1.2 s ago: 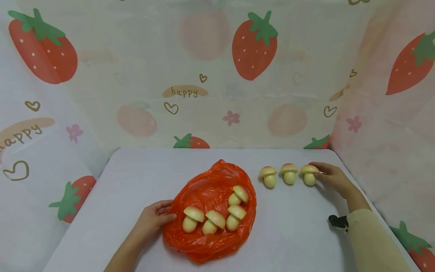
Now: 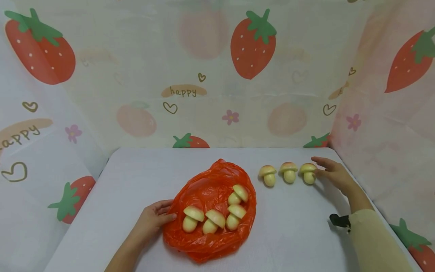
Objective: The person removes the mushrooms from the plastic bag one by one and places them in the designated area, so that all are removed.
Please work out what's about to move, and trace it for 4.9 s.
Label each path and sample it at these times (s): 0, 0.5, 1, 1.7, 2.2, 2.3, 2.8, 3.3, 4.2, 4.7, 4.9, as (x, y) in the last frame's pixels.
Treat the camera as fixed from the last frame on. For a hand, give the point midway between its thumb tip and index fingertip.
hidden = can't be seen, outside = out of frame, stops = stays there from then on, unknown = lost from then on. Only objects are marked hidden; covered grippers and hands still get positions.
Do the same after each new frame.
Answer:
cream toy mushroom with reddish cap: (238, 194) (238, 194) (238, 194) (238, 194) (238, 194) (238, 194) (238, 194) (238, 194) (238, 185) (242, 178) (246, 176)
right hand: (304, 162) (303, 152) (283, 143) (246, 152) (236, 166) (236, 170) (236, 183) (237, 187) (237, 178) (240, 171) (244, 169)

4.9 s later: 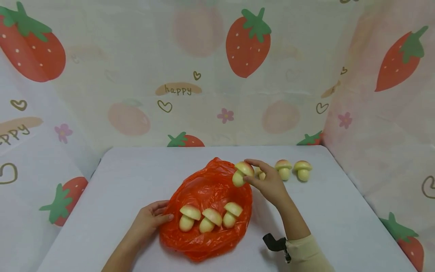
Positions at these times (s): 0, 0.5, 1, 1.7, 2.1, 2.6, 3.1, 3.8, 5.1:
cream toy mushroom with reddish cap: (242, 174) (253, 168) (271, 164) (298, 164) (313, 163) (322, 164) (327, 166) (325, 172) (323, 172)
right hand: (240, 167) (250, 161) (266, 158) (291, 157) (305, 157) (313, 158) (318, 159) (315, 164) (314, 164)

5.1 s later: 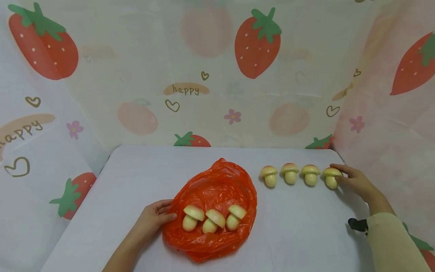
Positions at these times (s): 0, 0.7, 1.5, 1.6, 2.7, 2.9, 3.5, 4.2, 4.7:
right hand: (322, 169) (323, 164) (317, 155) (315, 155) (257, 156) (240, 164) (198, 188) (192, 204) (192, 206)

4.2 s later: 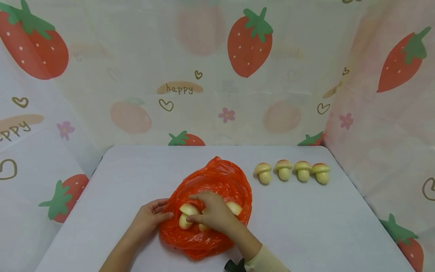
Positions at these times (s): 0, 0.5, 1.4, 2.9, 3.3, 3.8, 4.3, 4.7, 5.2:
cream toy mushroom with reddish cap: (188, 215) (188, 216) (187, 213) (255, 182) (266, 184) (272, 191) (274, 197) stops
right hand: (188, 202) (188, 205) (189, 201) (252, 174) (263, 178) (268, 183) (268, 187) stops

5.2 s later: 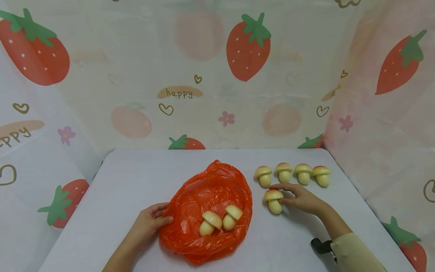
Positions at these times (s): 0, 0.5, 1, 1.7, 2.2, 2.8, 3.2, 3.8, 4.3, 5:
cream toy mushroom with reddish cap: (210, 223) (210, 223) (210, 223) (210, 223) (210, 223) (210, 223) (210, 223) (209, 223) (209, 222) (215, 208)
right hand: (267, 190) (268, 189) (268, 180) (244, 175) (220, 186) (206, 203) (207, 210) (209, 214) (208, 214) (216, 198)

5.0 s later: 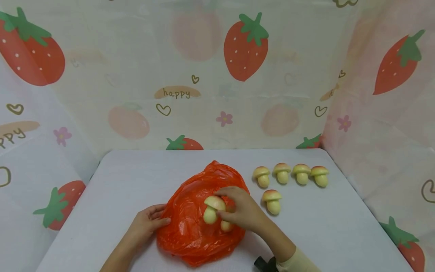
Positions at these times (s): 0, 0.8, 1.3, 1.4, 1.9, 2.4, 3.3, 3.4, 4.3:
cream toy mushroom with reddish cap: (213, 209) (246, 189) (271, 185) (275, 185) (291, 189) (298, 195) (296, 198) (296, 198) (296, 202)
right hand: (213, 199) (245, 181) (268, 177) (271, 178) (286, 181) (290, 185) (287, 188) (287, 187) (286, 182)

